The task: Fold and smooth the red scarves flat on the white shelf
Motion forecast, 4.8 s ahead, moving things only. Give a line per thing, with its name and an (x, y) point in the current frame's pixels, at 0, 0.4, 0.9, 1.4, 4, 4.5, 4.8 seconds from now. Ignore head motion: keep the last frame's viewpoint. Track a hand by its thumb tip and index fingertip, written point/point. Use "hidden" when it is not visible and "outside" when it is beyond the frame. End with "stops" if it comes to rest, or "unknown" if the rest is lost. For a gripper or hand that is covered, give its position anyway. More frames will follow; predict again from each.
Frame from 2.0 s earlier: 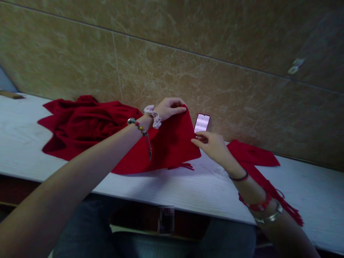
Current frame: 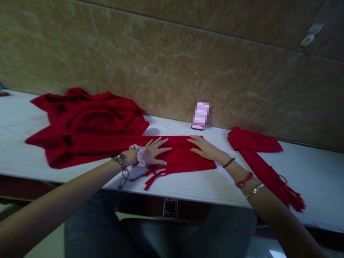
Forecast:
red fringed scarf: (167, 154) (161, 144) (160, 150) (161, 148) (145, 151) (145, 149) (152, 152)
left hand: (165, 162)/(170, 149) (156, 160)/(167, 157) (154, 168)/(165, 168) (159, 166)/(165, 169) unknown
right hand: (191, 150)/(187, 141) (190, 154)/(186, 145) (194, 172)/(186, 160) (198, 169)/(189, 168) (174, 150)/(170, 139) (176, 145)/(171, 146) (180, 143)/(176, 136)

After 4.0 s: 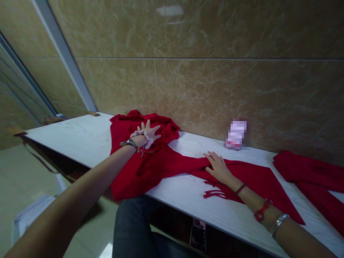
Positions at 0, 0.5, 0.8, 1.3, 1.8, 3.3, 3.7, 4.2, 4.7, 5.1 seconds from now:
red fringed scarf: (180, 163) (181, 162) (186, 166) (203, 164) (200, 151) (200, 155) (200, 154) (200, 156) (201, 159) (202, 160)
right hand: (207, 167)/(203, 155) (211, 162)/(205, 162) (215, 160)/(210, 152) (241, 173)/(234, 164) (240, 172)/(235, 163) (254, 198)/(244, 190) (255, 194)/(244, 189) (258, 195)/(253, 197) (260, 203)/(256, 204) (261, 202)/(258, 206)

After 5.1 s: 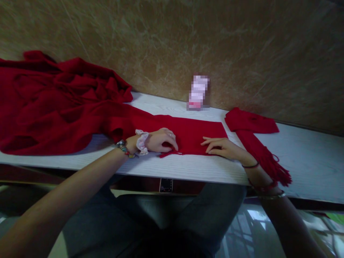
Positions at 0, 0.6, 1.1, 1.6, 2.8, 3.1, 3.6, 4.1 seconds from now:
left hand: (173, 147)/(177, 150) (190, 146)/(195, 137) (187, 148)/(191, 132) (188, 149)/(186, 127) (184, 142)/(181, 125) (184, 142)/(181, 125) unknown
right hand: (208, 153)/(206, 156) (205, 148)/(202, 147) (207, 148)/(208, 133) (198, 131)/(197, 123) (194, 131)/(190, 123) (209, 127)/(208, 121) (196, 138)/(193, 129) (206, 130)/(206, 121)

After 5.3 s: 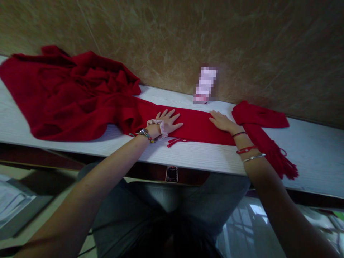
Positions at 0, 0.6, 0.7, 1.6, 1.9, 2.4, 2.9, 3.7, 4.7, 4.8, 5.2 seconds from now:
left hand: (181, 123)/(179, 114) (181, 123)/(179, 114) (181, 122)/(178, 114) (177, 119)/(172, 112) (175, 119)/(169, 111) (174, 118)/(169, 111) (175, 118)/(170, 110) (181, 122)/(177, 112) (159, 132)/(174, 128) (158, 130)/(175, 128) (171, 128)/(176, 127)
right hand: (208, 119)/(208, 112) (195, 123)/(192, 115) (200, 121)/(197, 113) (193, 122)/(191, 111) (199, 122)/(197, 114) (190, 125)/(186, 115) (199, 120)/(197, 109) (190, 127)/(187, 116) (189, 135)/(183, 123) (188, 136)/(182, 124) (192, 133)/(181, 128)

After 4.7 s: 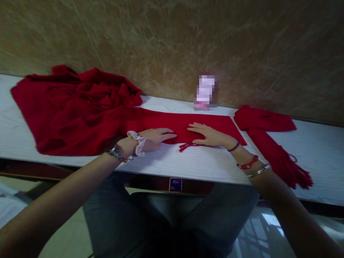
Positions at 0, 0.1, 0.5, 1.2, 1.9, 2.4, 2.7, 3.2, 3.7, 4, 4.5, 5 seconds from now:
left hand: (161, 141)/(176, 136) (160, 140)/(177, 136) (173, 136)/(178, 135) (169, 137)/(172, 136) (174, 137)/(178, 136) (171, 135)/(175, 135) (171, 136)/(170, 140) (156, 135)/(162, 136) (153, 133)/(157, 136) (154, 140)/(155, 140) (163, 138)/(162, 141) (155, 141)/(168, 140)
right hand: (192, 143)/(185, 131) (190, 144)/(183, 132) (195, 141)/(183, 136) (196, 138)/(193, 139) (198, 141)/(194, 140) (193, 139)/(190, 140) (193, 141)/(189, 141) (197, 137)/(194, 138) (199, 138)/(196, 140) (197, 140)/(192, 139) (197, 140)/(194, 140) (195, 142)/(192, 144)

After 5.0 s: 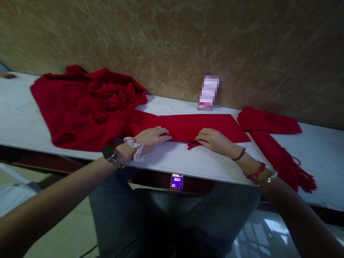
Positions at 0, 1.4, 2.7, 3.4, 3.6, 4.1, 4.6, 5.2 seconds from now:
left hand: (159, 138)/(171, 138) (171, 139)/(177, 140) (175, 135)/(175, 122) (175, 126)/(175, 117) (176, 129)/(173, 118) (173, 126)/(171, 118) (175, 129)/(175, 120) (177, 130)/(176, 120)
right hand: (197, 141)/(194, 142) (200, 141)/(197, 143) (199, 127)/(196, 120) (188, 126)/(186, 116) (182, 133)/(178, 124) (206, 123)/(204, 116) (200, 128)/(197, 121) (193, 130)/(189, 122)

